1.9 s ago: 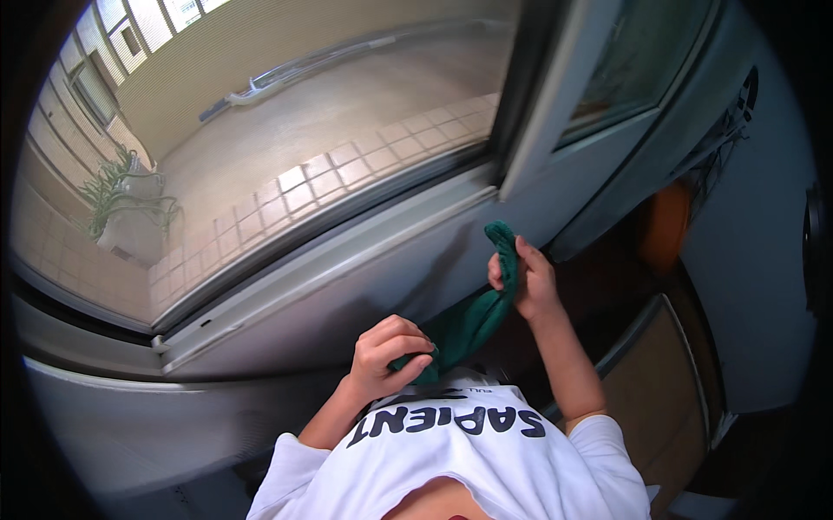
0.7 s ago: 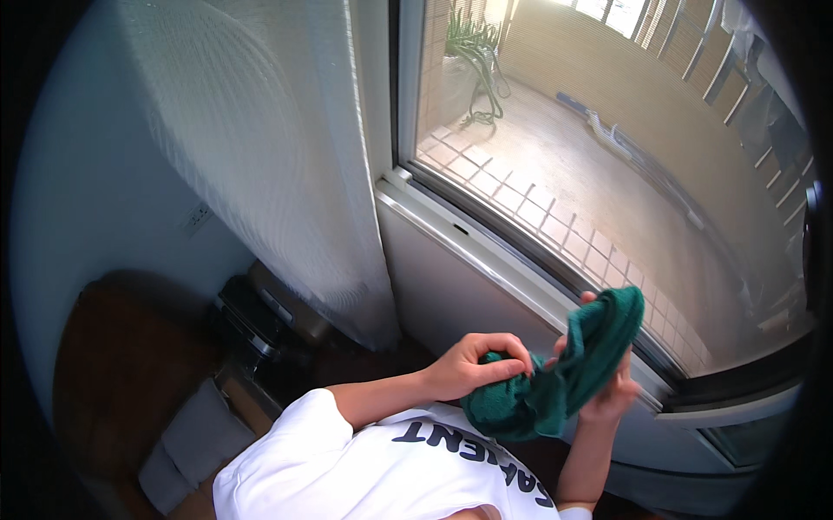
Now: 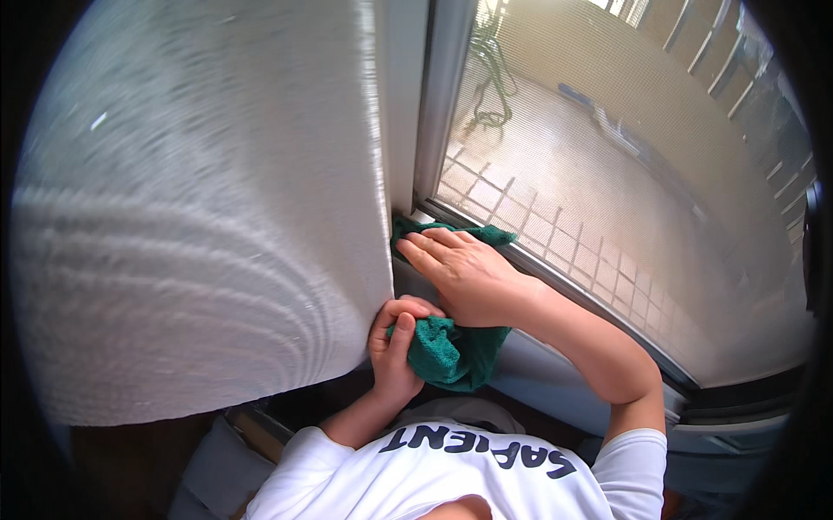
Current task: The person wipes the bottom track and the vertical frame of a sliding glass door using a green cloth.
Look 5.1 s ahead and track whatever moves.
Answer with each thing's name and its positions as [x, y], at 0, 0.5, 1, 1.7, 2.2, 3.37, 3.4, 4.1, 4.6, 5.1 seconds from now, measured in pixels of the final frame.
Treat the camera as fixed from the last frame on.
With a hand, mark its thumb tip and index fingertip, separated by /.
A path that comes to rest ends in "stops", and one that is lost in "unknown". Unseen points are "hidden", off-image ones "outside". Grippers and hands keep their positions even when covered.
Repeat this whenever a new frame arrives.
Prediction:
green cloth: [456, 341] [492, 359] [517, 329] [473, 291] [505, 308] [671, 425] [671, 423] [681, 417] [612, 383] [583, 366]
left hand: [404, 313]/[423, 315] [457, 352]/[470, 349] [462, 352]/[481, 316] [433, 269]/[429, 244] [442, 282]/[443, 257] [644, 409]/[656, 394] [644, 410]/[654, 396] [651, 430]/[666, 395] [521, 337]/[561, 324] [498, 303]/[517, 264]
right hand: [429, 293]/[406, 242] [486, 320]/[461, 277] [513, 388]/[515, 283] [522, 306]/[522, 259] [565, 328]/[568, 286] [683, 455]/[697, 437] [683, 452]/[699, 435] [701, 429]/[718, 406] [648, 422]/[675, 387] [631, 421]/[661, 381]

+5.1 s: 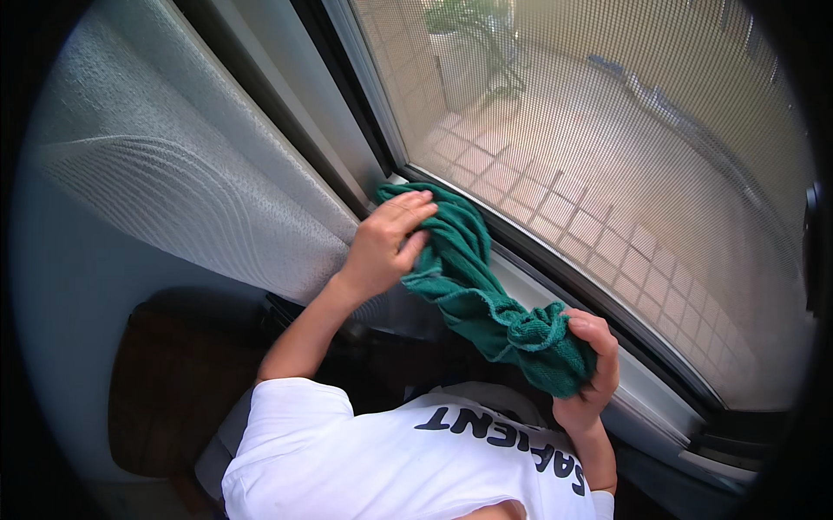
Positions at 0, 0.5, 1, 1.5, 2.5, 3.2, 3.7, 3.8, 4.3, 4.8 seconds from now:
green cloth: [482, 296] [604, 400] [671, 474] [662, 460] [558, 331] [456, 256] [463, 257] [464, 262] stops
left hand: [422, 240]/[435, 207] [551, 363]/[581, 341] [644, 437]/[684, 431] [632, 439]/[671, 419] [496, 305]/[515, 271] [383, 240]/[384, 203] [381, 239]/[359, 209] [385, 240]/[357, 213] [383, 228]/[362, 204] [390, 236]/[361, 212]
right hand: [532, 368]/[568, 328] [630, 453]/[680, 427] outside/[682, 509] [658, 489]/[691, 474] [632, 348]/[687, 292] [558, 337]/[535, 281] [551, 334]/[525, 286] stops

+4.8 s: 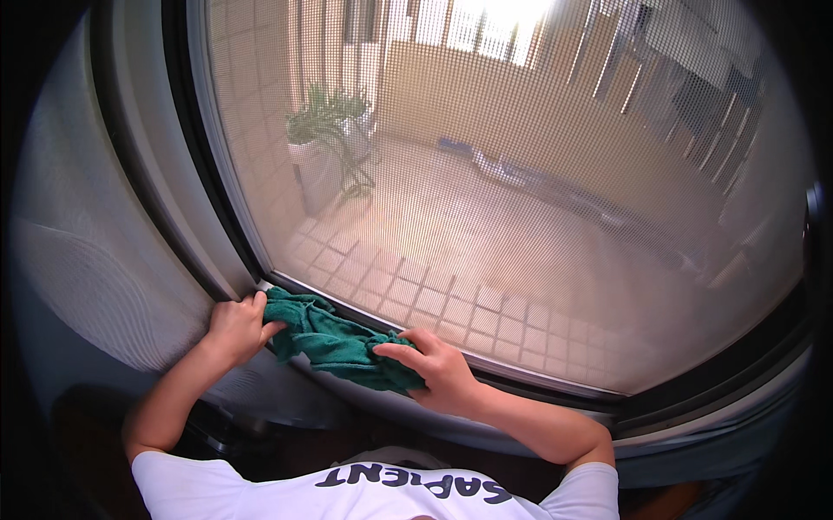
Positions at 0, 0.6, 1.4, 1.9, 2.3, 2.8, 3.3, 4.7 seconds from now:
green cloth: [338, 342] [334, 338] [337, 339] [341, 340] [346, 345] [339, 344] [338, 339] [369, 354]
left hand: [281, 327]/[257, 309] [259, 319]/[255, 309] [267, 320]/[259, 301] [274, 326]/[269, 313] [287, 338]/[284, 315] [278, 333]/[277, 309] [278, 323]/[271, 310] [327, 358]/[332, 298]
right hand: [412, 383]/[376, 348] [412, 384]/[378, 347] [410, 378]/[383, 347] [410, 378]/[385, 345] [409, 377]/[384, 345] [406, 377]/[384, 345] [412, 376]/[385, 344] [420, 372]/[393, 342]

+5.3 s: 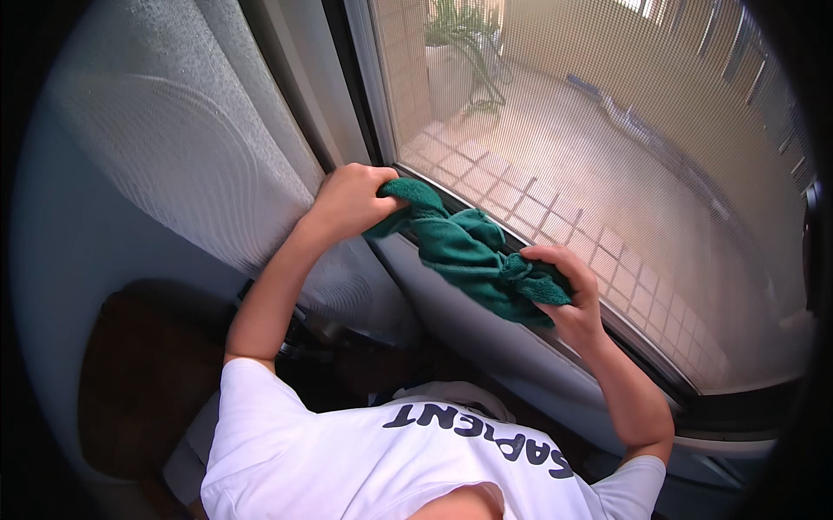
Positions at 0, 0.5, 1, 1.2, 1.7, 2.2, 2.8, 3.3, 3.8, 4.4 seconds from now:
green cloth: [466, 252] [467, 253] [463, 251] [459, 253] [486, 274] [463, 260] [479, 273] [604, 368] [646, 424] [658, 439]
left hand: [404, 201]/[403, 192] [377, 212]/[388, 188] [384, 220]/[385, 184] [383, 217]/[382, 184] [416, 251]/[426, 228] [374, 219]/[401, 204] [429, 262]/[445, 222] [550, 360]/[595, 334] [613, 403]/[651, 408] [650, 416]/[677, 411]
right hand: [531, 297]/[525, 257] [537, 305]/[522, 263] [534, 306]/[520, 264] [524, 302]/[516, 264] [524, 299]/[517, 264] [523, 308]/[514, 266] [524, 312]/[518, 269] [613, 383]/[635, 350] [644, 441]/[670, 429] [657, 448]/[681, 440]

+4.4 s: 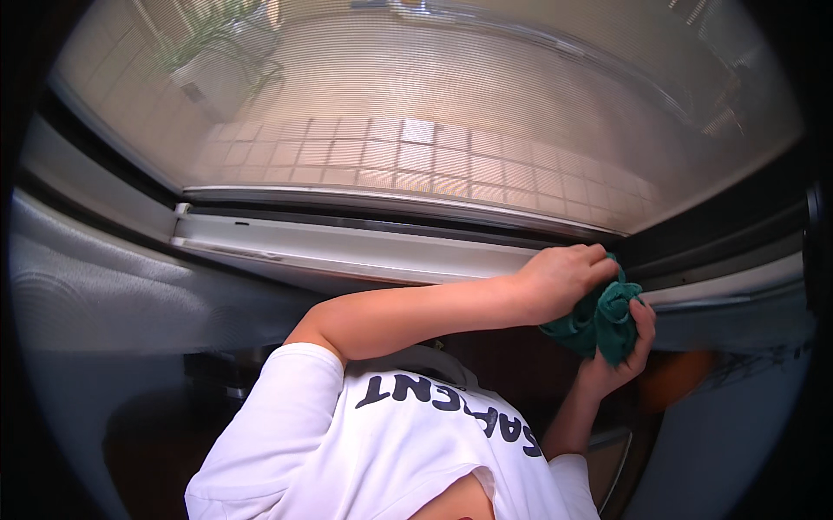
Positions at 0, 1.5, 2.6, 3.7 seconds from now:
green cloth: [601, 315] [269, 275] [559, 324] [350, 262]
left hand: [579, 291]/[609, 272] [218, 247]/[222, 211] [543, 303]/[569, 276] [325, 251]/[321, 203]
right hand: [602, 327]/[630, 307] [307, 311]/[285, 270] [591, 335]/[620, 299] [380, 282]/[363, 223]

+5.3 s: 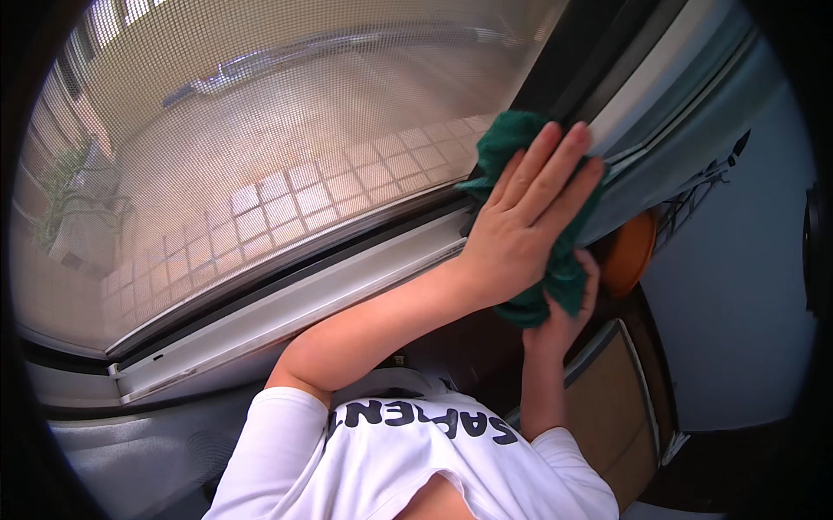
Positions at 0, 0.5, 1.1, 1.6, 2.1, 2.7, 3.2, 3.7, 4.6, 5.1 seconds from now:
green cloth: [539, 218] [502, 327] [515, 307] [526, 284] [522, 285] [493, 282] [472, 288] [432, 320] [561, 305] [572, 176]
white-framed sliding glass door panel: [690, 84] [690, 84] [594, 113] [618, 151] [603, 138] [295, 148] [206, 184] [195, 174] [557, 139] [557, 139]
left hand: [546, 216]/[593, 164] [485, 338]/[529, 321] [539, 267]/[554, 248] [551, 224]/[548, 212] [527, 231]/[523, 218] [209, 295]/[220, 330] [139, 362]/[133, 361] [109, 374]/[104, 366] [396, 329]/[402, 311] [539, 190]/[544, 169]
right hand: [542, 280]/[568, 254] [513, 362]/[523, 307] [548, 303]/[525, 280] [559, 280]/[533, 268] [557, 281]/[529, 268] [534, 276]/[497, 266] [517, 285]/[481, 265] [474, 330]/[426, 281] [577, 313]/[564, 269] [564, 194]/[568, 165]

